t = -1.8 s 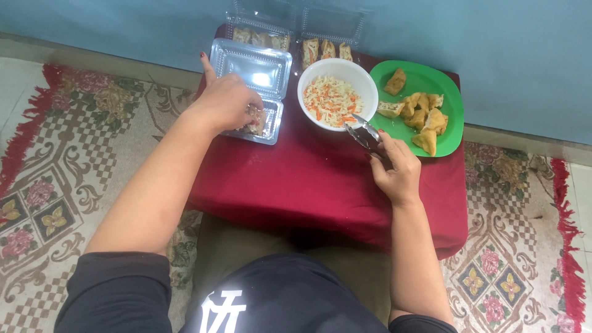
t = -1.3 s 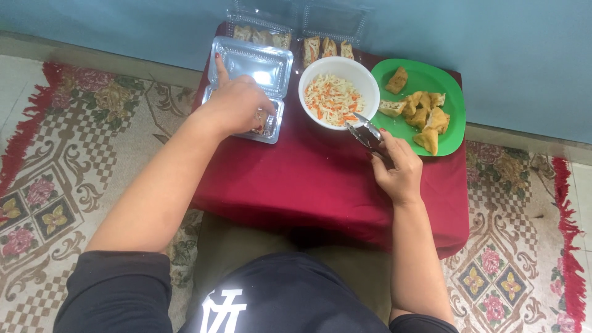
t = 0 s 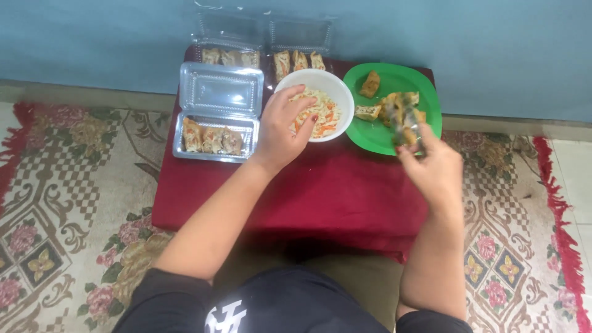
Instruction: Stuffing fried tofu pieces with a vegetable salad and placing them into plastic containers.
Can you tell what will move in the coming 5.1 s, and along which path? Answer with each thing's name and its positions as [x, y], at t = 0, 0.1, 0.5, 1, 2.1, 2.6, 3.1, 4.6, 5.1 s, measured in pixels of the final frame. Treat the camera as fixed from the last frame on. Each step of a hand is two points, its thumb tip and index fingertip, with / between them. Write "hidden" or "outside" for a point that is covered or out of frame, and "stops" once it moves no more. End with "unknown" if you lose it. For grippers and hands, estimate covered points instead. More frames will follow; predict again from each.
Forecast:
metal tongs: [407, 130] [394, 143] [391, 125] [341, 90] [343, 91] [345, 89] [343, 87] [333, 97] [331, 98]
fried tofu pocket: [367, 112] [367, 112] [358, 103] [301, 85] [334, 69] [310, 89] [308, 94] [293, 57] [296, 63]
left hand: [317, 115]/[317, 101] [316, 111]/[317, 95] [308, 99]/[309, 81] [295, 92]/[293, 75] [283, 75]/[286, 65] [307, 109]/[316, 95] [301, 116]/[309, 108] [290, 78]/[278, 54] [288, 82]/[291, 59]
right hand: [399, 152]/[411, 128] [386, 162]/[396, 147] [391, 148]/[396, 130] [350, 113]/[352, 81] [340, 101]/[345, 73] [344, 109]/[355, 80] [344, 111]/[355, 82] [339, 113]/[335, 84] [332, 111]/[334, 86]

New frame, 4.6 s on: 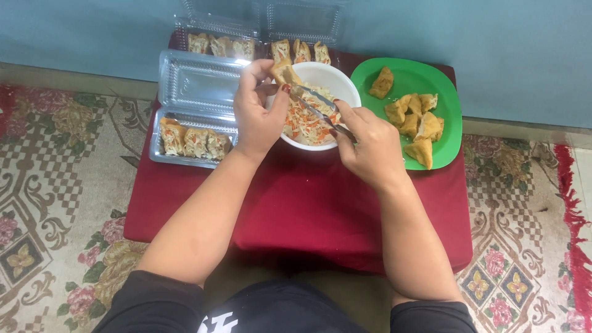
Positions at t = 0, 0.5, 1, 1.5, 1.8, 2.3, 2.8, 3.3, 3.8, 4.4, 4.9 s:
metal tongs: [333, 116] [332, 116] [334, 117] [349, 120] [334, 121] [345, 101] [322, 100] [348, 120] [344, 110] [334, 86] [343, 91]
left hand: [285, 91]/[272, 64] [282, 96]/[286, 71] [288, 96]/[292, 77] [276, 88]/[271, 62] [277, 89]/[272, 65] [277, 88]/[272, 64] [279, 88]/[274, 64] [276, 86]/[272, 68] stops
right hand: [339, 134]/[337, 102] [332, 131]/[335, 103] [334, 133]/[335, 104] [353, 137]/[353, 100] [342, 130]/[343, 115] [354, 122]/[351, 98] [329, 124]/[325, 95] [355, 137]/[353, 114] [357, 123]/[345, 107] [345, 102]/[341, 84] [356, 107]/[355, 91]

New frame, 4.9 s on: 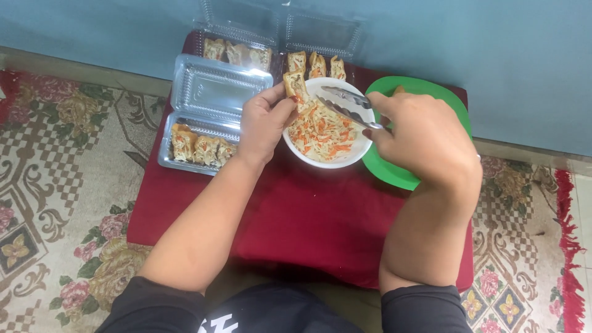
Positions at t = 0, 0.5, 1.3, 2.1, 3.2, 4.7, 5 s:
metal tongs: [364, 112] [360, 113] [359, 126] [357, 118] [364, 137] [369, 110] [375, 112]
right hand: [376, 129]/[376, 113] [374, 136]/[369, 109] [373, 150]/[365, 109] [369, 142]/[373, 115] [377, 150]/[369, 137] [380, 136]/[374, 102] [389, 139]/[389, 111]

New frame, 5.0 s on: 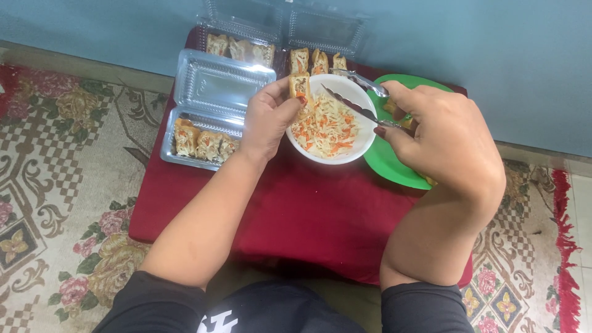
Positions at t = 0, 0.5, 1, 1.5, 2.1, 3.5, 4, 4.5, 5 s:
metal tongs: [379, 106] [380, 109] [380, 111] [377, 122] [360, 135] [358, 105] [358, 101] [354, 107] [421, 126]
left hand: [300, 104]/[301, 78] [295, 104]/[300, 81] [293, 101]/[300, 80] [291, 98]/[297, 76] [289, 94]/[294, 78] [302, 121]/[300, 71] [305, 118]/[301, 73] [307, 121]/[301, 73] [305, 127]/[297, 73]
right hand: [393, 134]/[393, 105] [390, 135]/[384, 94] [388, 138]/[386, 91] [393, 145]/[385, 105] [373, 153]/[358, 129] [371, 127]/[361, 96] [376, 124]/[362, 89] [370, 128]/[361, 98] [433, 156]/[428, 98]

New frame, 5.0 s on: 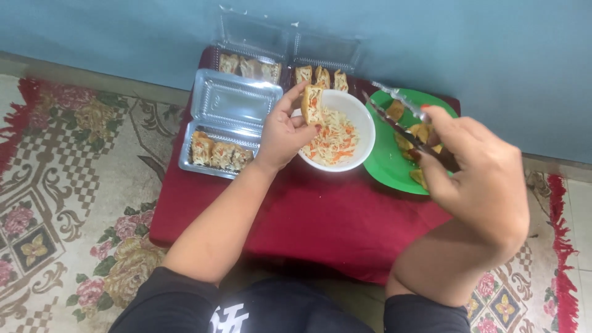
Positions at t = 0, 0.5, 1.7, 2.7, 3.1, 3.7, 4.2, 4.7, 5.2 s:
metal tongs: [418, 130] [376, 155] [366, 150] [356, 149] [354, 155] [366, 145] [352, 147] stops
fried tofu pocket: [313, 105] [308, 111] [295, 131] [311, 139] [310, 135] [306, 132] [292, 120] [293, 121] [296, 123]
left hand: [313, 132]/[305, 84] [315, 135]/[299, 93] [311, 151]/[288, 115] [324, 155]/[308, 119] [322, 153]/[307, 117] [318, 149]/[302, 114] [309, 138]/[280, 103] [304, 141]/[282, 106] [307, 143]/[287, 106]
right hand: [430, 157]/[424, 106] [386, 170]/[379, 146] [374, 164]/[366, 145] [355, 166]/[353, 141] [365, 171]/[357, 148] [374, 164]/[370, 139] [361, 159]/[351, 138] stops

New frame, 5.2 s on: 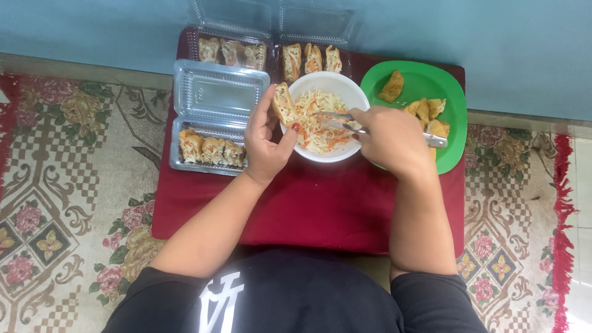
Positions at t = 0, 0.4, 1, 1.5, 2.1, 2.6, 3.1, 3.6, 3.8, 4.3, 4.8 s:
metal tongs: [352, 124] [339, 120] [348, 127] [359, 126] [343, 129] [349, 129] [346, 125] [351, 127] [368, 119] [361, 117] [362, 116]
fried tofu pocket: [285, 105] [290, 109] [292, 110] [290, 109] [288, 107] [287, 107] [294, 113] [298, 113] [298, 112] [299, 115] [289, 115]
left hand: [298, 126]/[273, 86] [303, 127]/[278, 89] [303, 129]/[287, 98] [301, 125]/[293, 113] [301, 125]/[277, 97] [300, 126]/[273, 96] [308, 132]/[280, 95] [310, 133]/[286, 102] [312, 132]/[301, 116] [309, 132]/[303, 124] [290, 123]/[274, 121]
right hand: [361, 136]/[352, 115] [347, 133]/[340, 110] [353, 143]/[349, 117] [362, 145]/[362, 115] [357, 136]/[343, 122] [364, 141]/[349, 119] [357, 142]/[345, 117] [362, 149]/[353, 118] [371, 143]/[368, 109] [352, 129]/[368, 105] [353, 125]/[371, 101]

